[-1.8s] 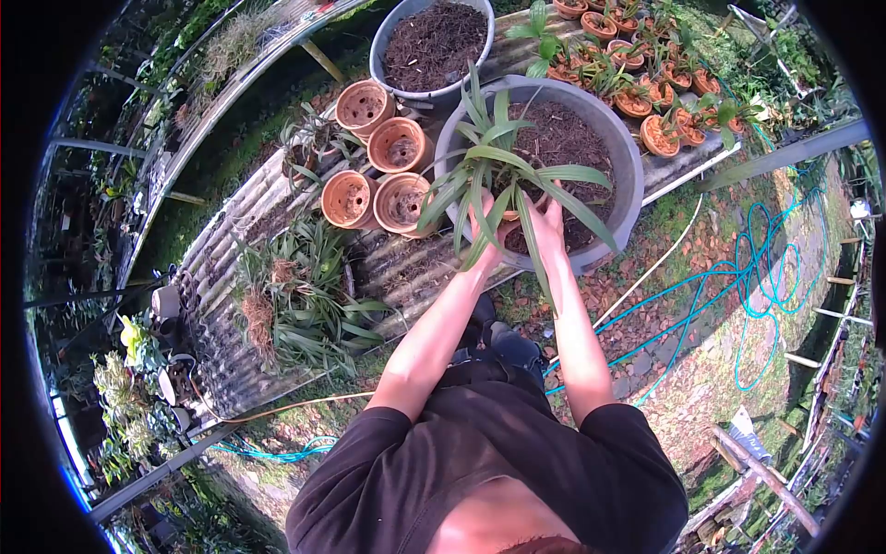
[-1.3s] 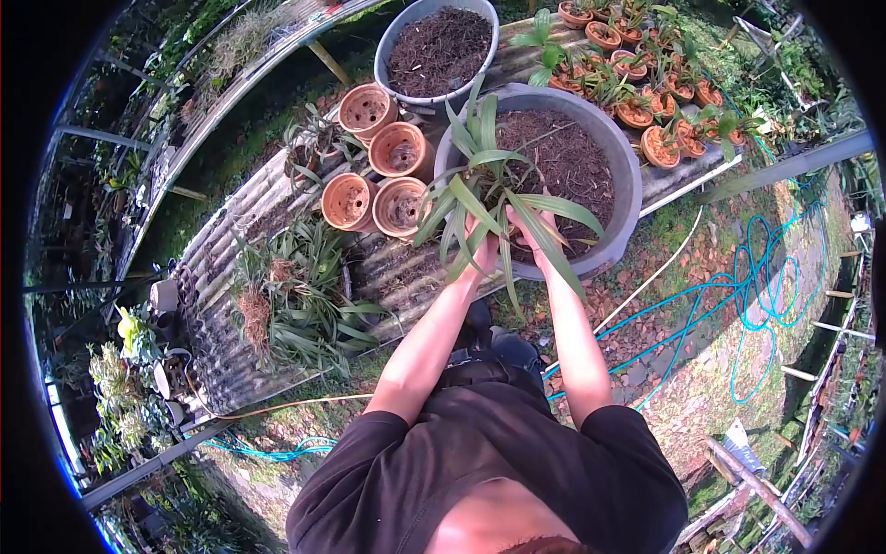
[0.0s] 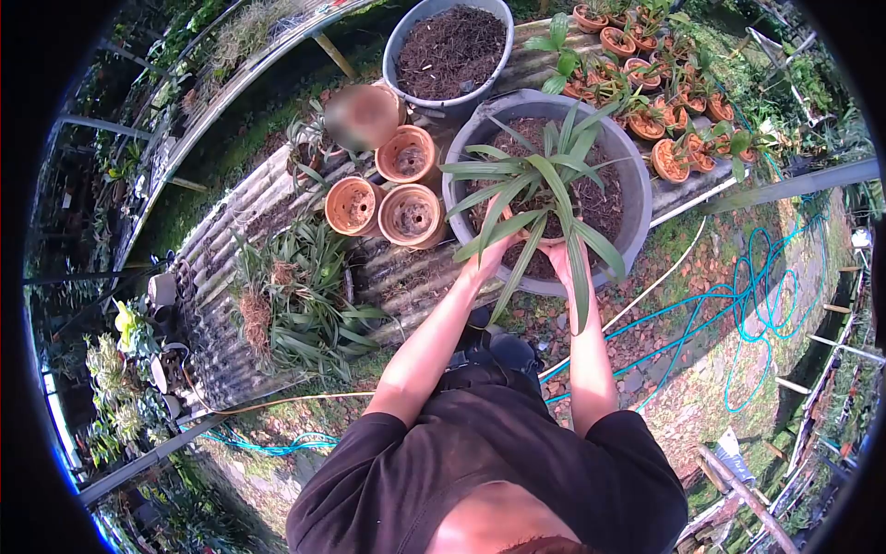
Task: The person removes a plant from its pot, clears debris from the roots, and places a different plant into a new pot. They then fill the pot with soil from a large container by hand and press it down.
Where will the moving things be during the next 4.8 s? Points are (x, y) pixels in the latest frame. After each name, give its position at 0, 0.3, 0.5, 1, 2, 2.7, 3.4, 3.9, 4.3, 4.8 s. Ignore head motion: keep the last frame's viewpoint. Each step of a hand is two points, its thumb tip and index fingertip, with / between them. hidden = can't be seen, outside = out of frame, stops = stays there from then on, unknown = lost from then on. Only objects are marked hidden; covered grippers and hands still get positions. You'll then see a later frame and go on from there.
long-leaved plant in terracotta pot: (540, 205) (537, 210) (531, 211) (504, 210) (480, 220) (465, 246) (392, 245) (330, 237) (242, 239) (223, 239)
left hand: (517, 217)/(507, 191) (507, 214)/(515, 211) (496, 216)/(509, 212) (479, 220)/(490, 215) (448, 228)/(458, 223) (424, 236)/(434, 228) (354, 249)/(365, 236) (301, 247)/(318, 231) (226, 246)/(233, 230) (221, 246)/(227, 235)
right hand: (573, 220)/(554, 207) (576, 224)/(565, 211) (562, 224)/(552, 216) (548, 231)/(553, 218) (546, 215)/(535, 206) (497, 226)/(491, 213) (427, 220)/(425, 205) (360, 219)/(364, 205) (271, 227)/(279, 212) (242, 244)/(254, 217)

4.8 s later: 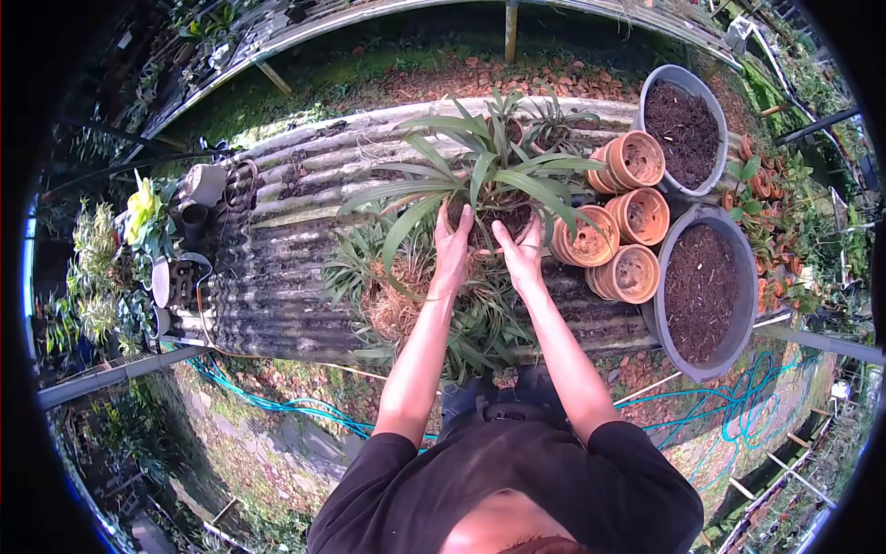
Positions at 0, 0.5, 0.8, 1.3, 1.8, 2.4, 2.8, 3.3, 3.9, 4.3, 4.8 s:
long-leaved plant in terracotta pot: (490, 205) (484, 195) (454, 170) (431, 135) (448, 142) (448, 142) (447, 139) stops
left hand: (467, 208)/(462, 192) (470, 211)/(459, 194) (430, 173)/(430, 162) (411, 135)/(416, 134) (435, 135)/(439, 134) (434, 131)/(438, 136) (431, 127)/(431, 132) (426, 132)/(424, 134) (386, 220)/(382, 211) (427, 298)/(389, 277) (417, 288)/(404, 274)
right hand: (499, 223)/(521, 196) (487, 220)/(518, 193) (491, 220)/(510, 190) (528, 263)/(527, 260) (534, 280)/(532, 279) (527, 283)/(525, 285) (529, 289)/(529, 288) (537, 278)/(535, 280) (509, 259)/(514, 245) (473, 276)/(478, 266) (498, 302)/(500, 291)

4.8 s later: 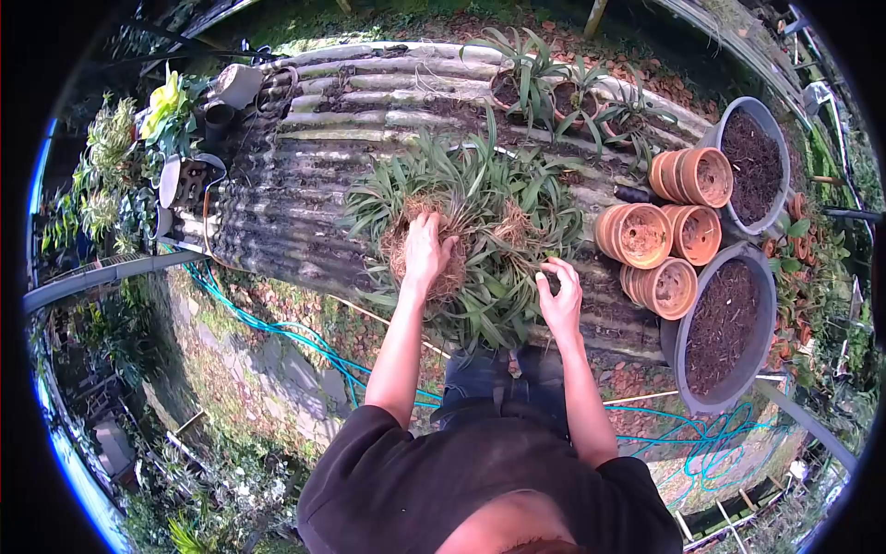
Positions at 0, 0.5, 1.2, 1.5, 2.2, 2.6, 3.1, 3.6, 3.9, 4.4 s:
bare-root plant with large root ball: (433, 219) (459, 241) (459, 219) (492, 227) (620, 425) (606, 429) (576, 381) (515, 282) (436, 246) (435, 245)
left hand: (454, 238)/(443, 219) (445, 243)/(443, 234) (439, 217)/(437, 182) (459, 240)/(471, 188) (579, 422)/(597, 404) (601, 441)/(610, 422) (582, 390)/(582, 373) (502, 262)/(509, 258) (418, 223)/(422, 220) (413, 225)/(420, 220)
right hand: (541, 278)/(545, 267) (478, 259)/(487, 241) (478, 203)/(476, 200) (522, 213)/(515, 215) (643, 427)/(623, 408) (625, 427)/(621, 425) (594, 375)/(598, 369) (587, 301)/(583, 293) (526, 263)/(519, 274) (543, 249)/(545, 254)

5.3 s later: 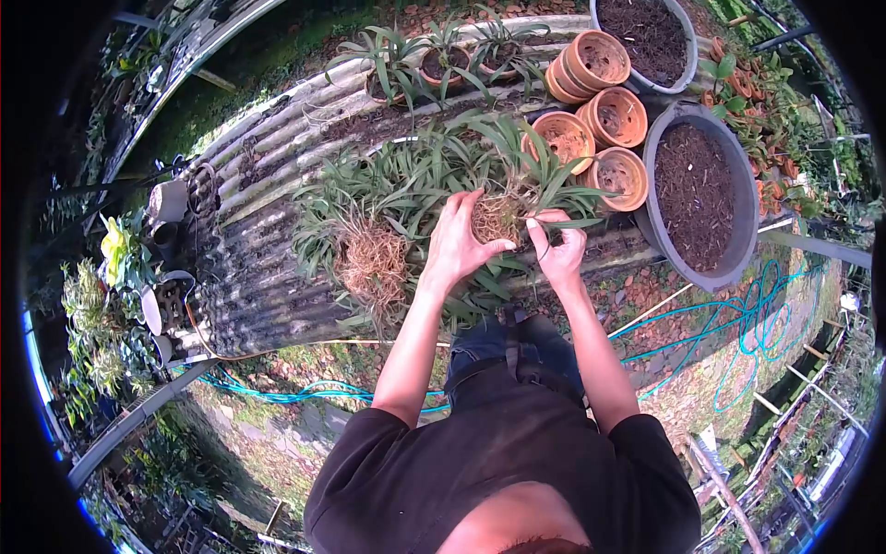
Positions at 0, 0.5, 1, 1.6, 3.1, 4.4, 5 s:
long-leaved plant with small root ball: (508, 208) (580, 242) (635, 285) (685, 217) (644, 156) (617, 108) (617, 108)
terracotta pot: (617, 179) (617, 179) (617, 179) (617, 179) (617, 179) (617, 180) (681, 215)
left hand: (510, 247)/(476, 187) (591, 264)/(580, 232) (645, 329)/(637, 292) (603, 203)/(579, 193) (663, 182)/(652, 145) (595, 193)/(589, 183) (658, 223)/(652, 200)
right hand: (531, 221)/(537, 219) (622, 269)/(621, 257) (631, 307)/(639, 284) (697, 229)/(693, 214) (667, 161)/(661, 155) (701, 261)/(703, 258) (703, 227)/(692, 214)

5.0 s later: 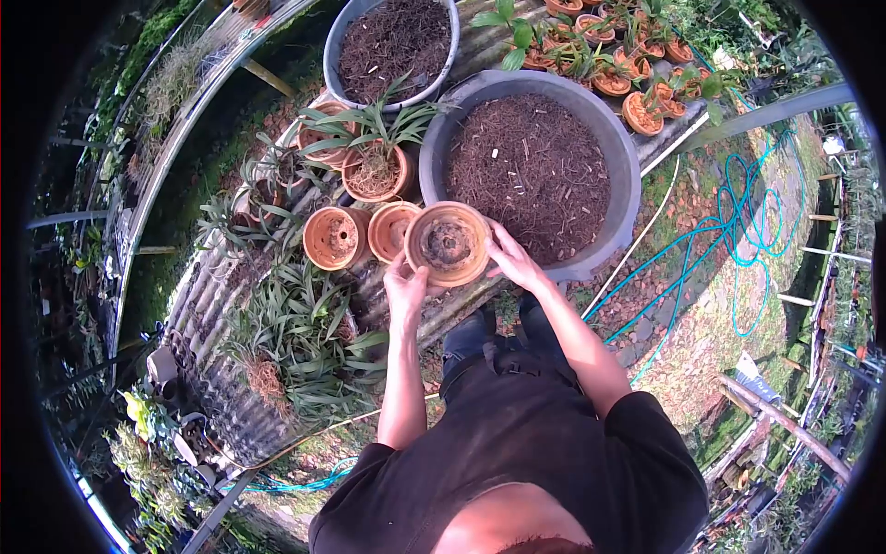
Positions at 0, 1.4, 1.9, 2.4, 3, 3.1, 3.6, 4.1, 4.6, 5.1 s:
terracotta pot: (447, 244) (468, 232) (483, 217) (516, 212) (472, 200) (471, 202) (508, 209) (524, 222) (508, 223) (504, 222)
left hand: (426, 268)/(415, 245) (453, 256)/(444, 231) (468, 238)/(458, 217) (505, 233)/(493, 203) (463, 229)/(440, 195) (462, 231)/(442, 198) (495, 237)/(478, 197) (511, 248)/(499, 210) (497, 250)/(478, 213) (492, 246)/(471, 205)
right hand: (483, 238)/(486, 220) (533, 214)/(533, 197) (561, 201)/(571, 188) (533, 216)/(533, 192) (536, 230)/(540, 210) (545, 228)/(544, 214) (571, 206)/(575, 189) (521, 243)/(517, 228) (529, 221)/(526, 215) (516, 223)/(512, 211)

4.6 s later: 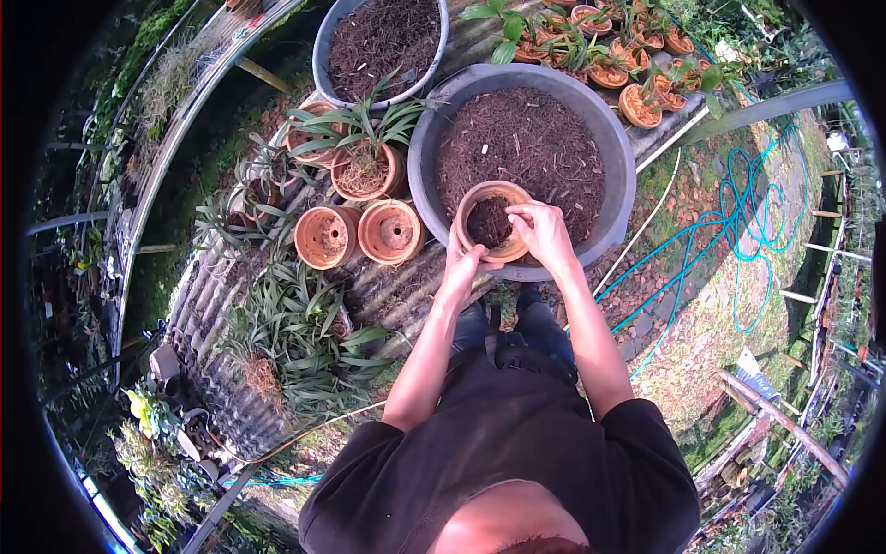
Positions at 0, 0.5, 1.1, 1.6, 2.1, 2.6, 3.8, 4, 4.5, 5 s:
long-leaved plant with small root ball: (365, 158) (365, 158) (365, 158) (365, 158) (365, 158) (366, 155) (515, 193) (520, 183) (511, 167) (509, 182)
terracotta pot: (496, 222) (491, 220) (486, 214) (493, 209) (427, 218) (378, 260) (506, 202) (505, 198) (503, 179) (506, 177)
left hand: (484, 249)/(465, 212) (479, 245)/(458, 204) (473, 237)/(455, 199) (481, 233)/(462, 194) (417, 248)/(397, 218) (373, 291)/(351, 264) (494, 211)/(476, 194) (493, 216)/(474, 187) (493, 198)/(473, 176) (507, 192)/(475, 164)
right hand: (515, 220)/(512, 214) (503, 221)/(500, 209) (491, 233)/(484, 226) (503, 219)/(493, 210) (463, 175)/(465, 170) (365, 157)/(377, 159) (523, 205)/(526, 185) (522, 191)/(526, 172) (524, 171)/(527, 170) (522, 188)/(523, 171)

